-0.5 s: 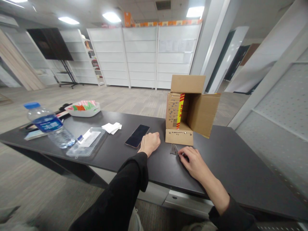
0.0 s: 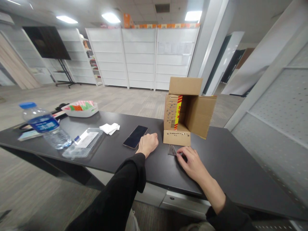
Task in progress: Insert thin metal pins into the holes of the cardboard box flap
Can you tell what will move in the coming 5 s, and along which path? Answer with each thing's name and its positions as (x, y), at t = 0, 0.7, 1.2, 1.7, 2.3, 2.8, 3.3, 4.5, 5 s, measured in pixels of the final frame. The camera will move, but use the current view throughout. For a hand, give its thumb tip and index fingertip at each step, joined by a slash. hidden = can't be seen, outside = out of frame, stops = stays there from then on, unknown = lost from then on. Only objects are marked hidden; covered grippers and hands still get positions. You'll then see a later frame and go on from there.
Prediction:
right hand: (179, 155)/(177, 155) (183, 137)/(181, 131) (183, 137)/(181, 131) (181, 138)/(179, 135) (181, 139)/(180, 136) (181, 139)/(180, 135) (181, 139)/(180, 136) (182, 140)/(179, 134) (183, 137)/(179, 133)

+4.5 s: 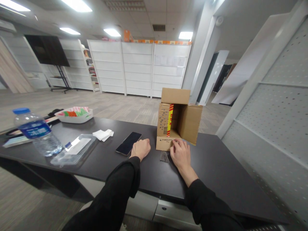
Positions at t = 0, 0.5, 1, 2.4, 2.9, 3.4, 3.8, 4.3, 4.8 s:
thin metal pin: hidden (172, 140) (173, 139) (174, 139) (172, 140) (173, 142) (175, 153) (171, 160) (169, 160)
right hand: (174, 146)/(172, 141) (176, 144)/(172, 140) (175, 143)/(172, 140) (176, 141)/(173, 139) (174, 142)/(172, 140) (173, 144)/(172, 143) (175, 154)/(174, 154) (173, 160)/(171, 161) (171, 163)/(170, 165)

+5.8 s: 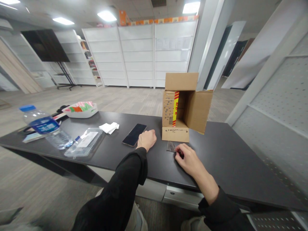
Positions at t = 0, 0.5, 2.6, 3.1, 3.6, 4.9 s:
right hand: (179, 154)/(176, 153) (179, 153)/(175, 153) (162, 181)/(154, 167) unknown

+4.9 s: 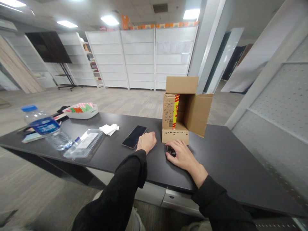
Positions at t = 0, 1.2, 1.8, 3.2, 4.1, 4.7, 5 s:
thin metal pin: hidden hidden (166, 147) (170, 129) (167, 133) stops
right hand: (168, 154)/(165, 147) (167, 152)/(165, 149) (167, 148)/(166, 148) (172, 131)/(169, 130) (169, 133)/(168, 133) (171, 134)/(170, 134) (170, 142)/(169, 142)

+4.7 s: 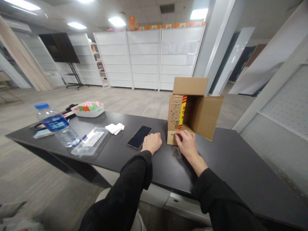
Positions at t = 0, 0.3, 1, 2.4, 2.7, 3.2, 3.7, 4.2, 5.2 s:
thin metal pin: hidden hidden hidden hidden (172, 151) (174, 148) (181, 132) (178, 132) (176, 134)
right hand: (177, 135)/(175, 136) (176, 144)/(175, 144) (173, 156)/(172, 150) (173, 154)/(173, 152) (173, 153)/(172, 151) (174, 147)/(173, 147) (182, 132)/(178, 132) (180, 132)/(177, 132) (177, 134)/(176, 135)

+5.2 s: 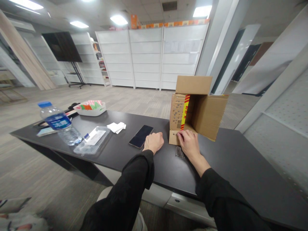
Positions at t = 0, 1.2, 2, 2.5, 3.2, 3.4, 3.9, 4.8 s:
thin metal pin: hidden hidden hidden (175, 149) (183, 133) (182, 132) (180, 133) (178, 133)
right hand: (179, 134)/(178, 135) (177, 155)/(176, 148) (177, 155)/(175, 150) (177, 151)/(175, 150) (186, 134)/(182, 134) (185, 132)/(181, 132) (181, 134)/(178, 134) (179, 135)/(177, 134)

